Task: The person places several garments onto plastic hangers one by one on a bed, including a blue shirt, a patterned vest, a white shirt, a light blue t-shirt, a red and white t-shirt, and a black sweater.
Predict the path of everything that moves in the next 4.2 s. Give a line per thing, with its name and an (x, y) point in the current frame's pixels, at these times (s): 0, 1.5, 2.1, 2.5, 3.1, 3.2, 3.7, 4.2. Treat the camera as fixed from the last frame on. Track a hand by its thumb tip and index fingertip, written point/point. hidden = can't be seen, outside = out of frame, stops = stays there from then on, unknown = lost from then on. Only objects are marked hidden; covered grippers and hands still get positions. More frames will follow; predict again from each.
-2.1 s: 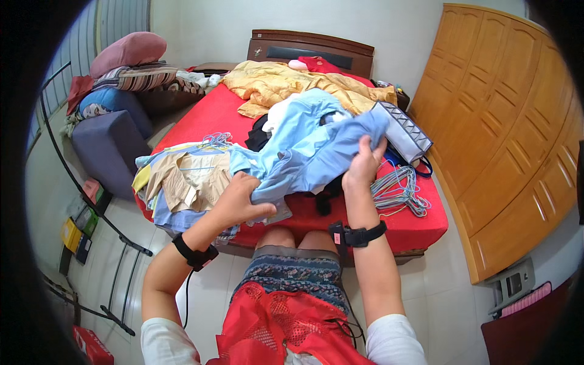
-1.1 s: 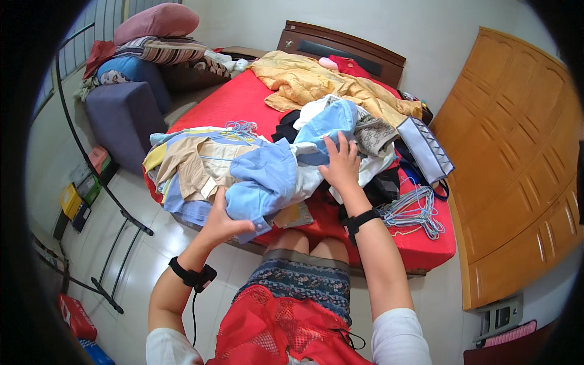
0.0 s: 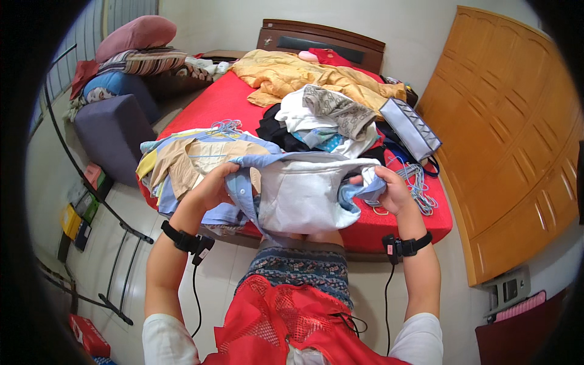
light blue hooded denim vest: (301, 193) (319, 216) (315, 212) (317, 219) (313, 228) (312, 231) (317, 218) (333, 191)
left hand: (234, 165)/(249, 173) (284, 208)/(272, 195) (264, 183)/(266, 190) (278, 213)/(278, 221) (267, 207)/(272, 217) (264, 212)/(266, 223) (266, 198)/(275, 204) (256, 178)/(270, 157)
right hand: (373, 172)/(359, 173) (360, 228)/(369, 229) (378, 225)/(384, 229) (378, 222)/(384, 228) (365, 240)/(360, 232) (365, 249)/(361, 245) (377, 223)/(376, 224) (389, 236)/(394, 188)

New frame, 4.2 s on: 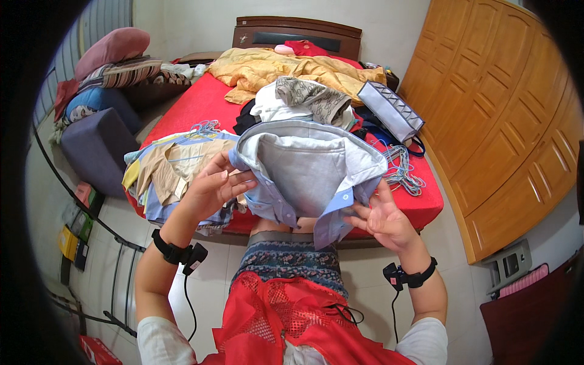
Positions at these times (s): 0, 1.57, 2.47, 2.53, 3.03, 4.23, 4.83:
light blue hooded denim vest: (306, 178) (307, 199) (304, 204) (304, 204) (301, 204) (299, 208) (298, 201)
light blue hanger: hidden (385, 166) (394, 178) (393, 182) (346, 199) (302, 187) (291, 177)
left hand: (226, 173)/(241, 151) (279, 192)/(273, 174) (281, 189)/(282, 180) (281, 187)/(284, 182) (274, 183)/(278, 183) (275, 185)/(271, 179) (257, 174)/(255, 173)
right hand: (370, 220)/(372, 170) (383, 163)/(384, 165) (419, 191)/(420, 179) (420, 195)/(417, 186) (367, 192)/(363, 194) (330, 192)/(333, 191) (367, 204)/(360, 193)

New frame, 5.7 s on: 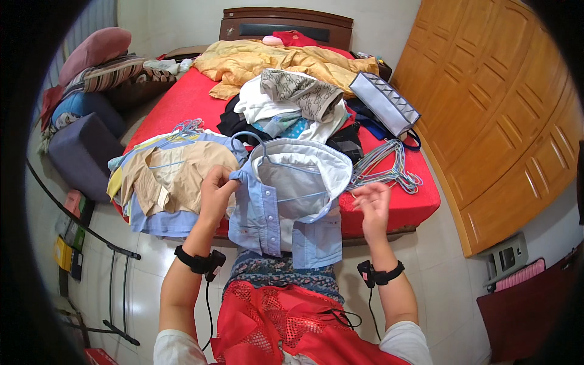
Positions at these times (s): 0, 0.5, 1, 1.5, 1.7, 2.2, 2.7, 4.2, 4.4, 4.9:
light blue hooded denim vest: (287, 203) (286, 205) (284, 209) (284, 212) (284, 209) (270, 203) (207, 202) (170, 176) stops
light blue hanger: (278, 175) (286, 176) (288, 178) (297, 178) (297, 176) (277, 165) (192, 151) (186, 125) stops
left hand: (237, 182)/(231, 183) (230, 191)/(222, 186) (239, 172)/(226, 170) (213, 168)/(212, 173) (217, 176)/(211, 167) (217, 201)/(201, 169) (143, 207)/(111, 179) (282, 137)/(272, 113) (284, 119)/(268, 99) (281, 110)/(278, 105)
right hand: (354, 203)/(360, 184) (348, 197)/(344, 189) (351, 201)/(351, 192) (356, 202)/(360, 194) (358, 202)/(362, 195) (349, 189)/(353, 186) (294, 169)/(290, 180) (323, 127)/(328, 122) (326, 113)/(331, 109) (337, 115)/(335, 111)

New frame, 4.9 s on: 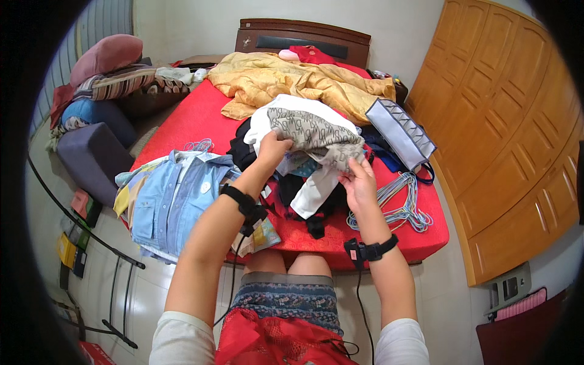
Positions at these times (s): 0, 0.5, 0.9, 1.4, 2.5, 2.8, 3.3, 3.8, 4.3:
beige patterned knit vest: (317, 137) (323, 177) (324, 215) (293, 273) (308, 246) (309, 244) (309, 244) (304, 247) (302, 254)
dark teal thin hanger: hidden hidden hidden hidden hidden hidden (394, 213) (393, 211) (386, 225)
left hand: (295, 144)/(292, 138) (279, 185)/(268, 131) (259, 216)/(262, 168) (232, 199)/(227, 196) (266, 216)/(275, 202) (269, 222)/(278, 207) (273, 224)/(282, 209) (271, 228)/(280, 213) (269, 237)/(278, 221)
right hand: (353, 157)/(351, 152) (390, 189)/(385, 179) (390, 226)/(391, 198) (397, 233)/(395, 226) (393, 217)/(396, 215) (400, 212)/(410, 213) (403, 212)/(412, 220) (414, 209)/(412, 211) (416, 221)/(417, 220)

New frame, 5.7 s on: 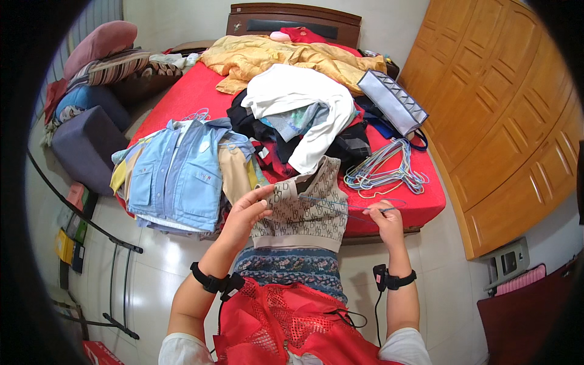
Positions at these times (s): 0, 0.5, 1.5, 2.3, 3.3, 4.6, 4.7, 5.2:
beige patterned knit vest: (301, 210) (301, 212) (297, 211) (287, 215) (301, 214) stops
dark teal thin hanger: (342, 206) (319, 203) (300, 192) (294, 188) (296, 180) (304, 184) (303, 183) (312, 178)
left hand: (263, 202)/(270, 186) (266, 205)/(264, 193) (284, 201)/(277, 196) (269, 194)/(265, 187) (256, 194)/(251, 190) (261, 199)/(255, 195) (260, 199)/(255, 195) (256, 195)/(252, 192)
right hand: (372, 208)/(368, 213) (358, 200)/(355, 206) (304, 212)/(306, 201) (318, 231)/(324, 223) (364, 211)/(369, 197) (354, 201)/(359, 197) (360, 197)/(363, 190) (360, 196)/(361, 193)

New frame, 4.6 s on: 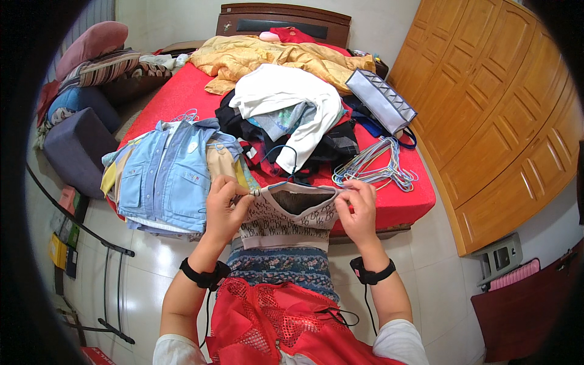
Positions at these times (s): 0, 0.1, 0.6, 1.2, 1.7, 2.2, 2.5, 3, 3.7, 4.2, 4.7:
beige patterned knit vest: (288, 217) (290, 217) (289, 216) (286, 211) (286, 199) (237, 153) (177, 172) (167, 171) stops
dark teal thin hanger: (292, 182) (291, 182) (300, 176) (294, 164) (303, 139) (263, 65) (173, 87) hidden hidden hidden hidden
left hand: (249, 198)/(244, 194) (248, 198)/(243, 194) (244, 194)/(240, 191) (222, 185)/(216, 183) (213, 184)/(186, 151) (196, 223)/(198, 211) (138, 235)/(139, 220) (137, 212)/(122, 188) (287, 166)/(283, 143) (295, 155)/(287, 144) (292, 155)/(287, 161)
right hand: (342, 199)/(348, 195) (349, 195)/(352, 188) (349, 194)/(349, 192) (362, 191)/(363, 185) (385, 172)/(379, 171) (362, 136)/(352, 136) (282, 121)/(273, 123) (253, 140)/(259, 133) (316, 141)/(319, 140) (306, 154)/(306, 157) (311, 162)/(312, 164)

